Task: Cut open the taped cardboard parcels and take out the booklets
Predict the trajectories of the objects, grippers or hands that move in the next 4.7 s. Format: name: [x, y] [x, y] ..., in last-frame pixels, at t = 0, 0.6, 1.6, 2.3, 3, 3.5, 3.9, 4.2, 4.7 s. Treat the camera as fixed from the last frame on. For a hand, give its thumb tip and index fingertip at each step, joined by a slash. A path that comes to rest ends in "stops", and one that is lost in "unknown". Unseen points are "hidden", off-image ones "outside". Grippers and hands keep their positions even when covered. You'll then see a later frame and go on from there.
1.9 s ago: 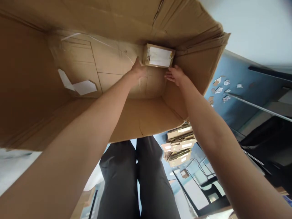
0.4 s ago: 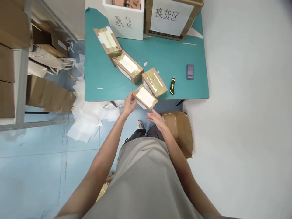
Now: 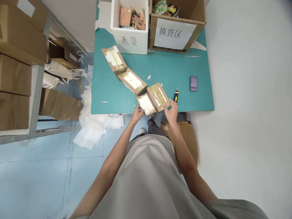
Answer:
small taped cardboard parcel with white label: [146, 104] [145, 103] [145, 103] [145, 103] [145, 103] [145, 103] [144, 101] [144, 91] [143, 90]
cardboard parcel with yellow tape and wide white labels: [114, 60] [114, 60] [115, 52] [117, 54] [128, 68] [124, 58] stops
cardboard parcel with yellow tape and white label: [133, 82] hidden [140, 72] [140, 72] [142, 70] [139, 56] stops
cardboard parcel with yellow tape and thin white strips: [159, 97] [157, 97] [155, 70] [155, 71] [155, 69] [153, 55] stops
right hand: [164, 105]/[168, 100] [151, 101]/[159, 91] [153, 73]/[162, 69] [147, 86]/[160, 77] [146, 82]/[158, 75] [146, 72]/[156, 69] unknown

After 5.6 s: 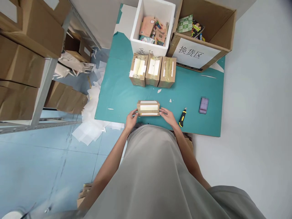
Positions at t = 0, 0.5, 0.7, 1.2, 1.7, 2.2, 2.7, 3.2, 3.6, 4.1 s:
small taped cardboard parcel with white label: [149, 109] [149, 111] [149, 110] [148, 111] [150, 113] [158, 115] [155, 115] [142, 111] [142, 112] [154, 108]
left hand: [138, 113]/[138, 110] [138, 118]/[139, 114] [139, 117]/[140, 114] [137, 116]/[138, 115] [140, 114]/[139, 112] [158, 123]/[158, 117] [149, 117]/[150, 115] [134, 117]/[134, 118] [135, 118]/[134, 119] [146, 110]/[143, 106]
right hand: [159, 113]/[159, 108] [159, 116]/[158, 112] [159, 115]/[158, 111] [159, 118]/[157, 114] [158, 113]/[160, 113] [167, 114]/[167, 115] [165, 114]/[165, 114] [135, 129]/[134, 116] [135, 126]/[135, 113] [160, 110]/[159, 109]

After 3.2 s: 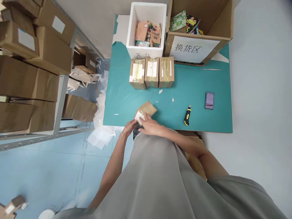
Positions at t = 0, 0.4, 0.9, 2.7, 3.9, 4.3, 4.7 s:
small taped cardboard parcel with white label: [146, 113] [145, 114] [157, 109] [156, 112] [159, 110] stops
yellow and black utility knife: [188, 116] [188, 116] [188, 116] [187, 113] [159, 109] [159, 108] [164, 108]
left hand: [138, 119]/[139, 120] [139, 120]/[139, 121] [149, 112]/[146, 108] unknown
right hand: [139, 131]/[137, 119] [139, 128]/[138, 116] [163, 110]/[162, 109] [184, 112]/[190, 111] [155, 111]/[158, 109] [155, 110]/[156, 109] [162, 108]/[162, 109]

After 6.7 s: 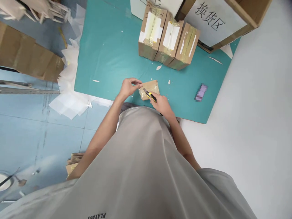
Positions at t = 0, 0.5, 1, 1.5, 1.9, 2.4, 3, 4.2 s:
yellow and black utility knife: [153, 97] [149, 99] [147, 102] [160, 98] [164, 99] [168, 97] [164, 96] [165, 99]
left hand: [143, 86]/[142, 84] [144, 87]/[142, 85] [143, 88]/[141, 86] [142, 88]/[139, 83] [144, 90]/[143, 84] [157, 93]/[160, 85] [159, 96]/[162, 89] [158, 97]/[162, 89]
right hand: [151, 99]/[149, 94] [147, 99]/[146, 93] [147, 104]/[146, 102] [158, 99]/[159, 94] [160, 95]/[160, 97] [167, 94]/[165, 93] [165, 97]/[165, 90] [166, 101]/[164, 98]

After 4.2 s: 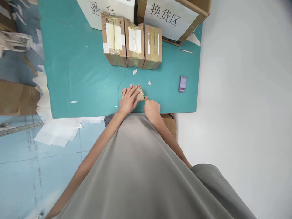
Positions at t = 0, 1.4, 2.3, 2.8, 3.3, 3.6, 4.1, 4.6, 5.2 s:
small taped cardboard parcel with white label: [134, 94] [135, 98] [135, 99] [137, 99] [134, 102] [131, 102] [131, 101] [132, 97] [137, 94]
yellow and black utility knife: [147, 100] [152, 101] [139, 99] [159, 99] [157, 104] [150, 103] [148, 98] [144, 97] [139, 106]
left hand: [140, 100]/[141, 92] [126, 103]/[123, 96] [127, 105]/[126, 97] [126, 104]/[126, 97] [123, 103]/[122, 97] [119, 102]/[118, 97] [121, 104]/[119, 100] [125, 97]/[124, 96] [128, 96]/[128, 96]
right hand: [148, 103]/[146, 100] [149, 98]/[149, 99] [135, 100]/[134, 99] [156, 99]/[154, 100] [153, 104]/[151, 102] [146, 104]/[143, 102] [142, 99]/[141, 95] [142, 96]/[140, 93] [136, 107]/[136, 103]

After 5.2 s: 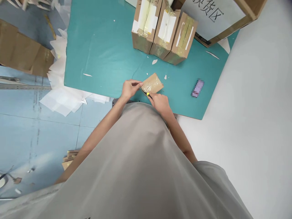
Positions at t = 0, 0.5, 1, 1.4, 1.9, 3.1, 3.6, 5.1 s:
small taped cardboard parcel with white label: [152, 85] [152, 85] [152, 85] [152, 84] [152, 86] [151, 87] [151, 88] [154, 90]
yellow and black utility knife: [151, 97] [152, 95] [151, 95] [151, 95] [153, 99] [164, 94] [162, 97] [165, 98]
left hand: [143, 84]/[142, 84] [142, 84]/[142, 84] [143, 84]/[142, 84] [142, 84]/[142, 84] [143, 85]/[143, 86] [149, 87]/[148, 78] [149, 88]/[148, 80] [151, 89]/[150, 81]
right hand: [149, 97]/[149, 93] [149, 95]/[150, 93] [150, 95]/[150, 93] [149, 95]/[150, 93] [152, 99]/[153, 98] [163, 93]/[164, 91] [162, 97]/[163, 95] [164, 99]/[164, 99]

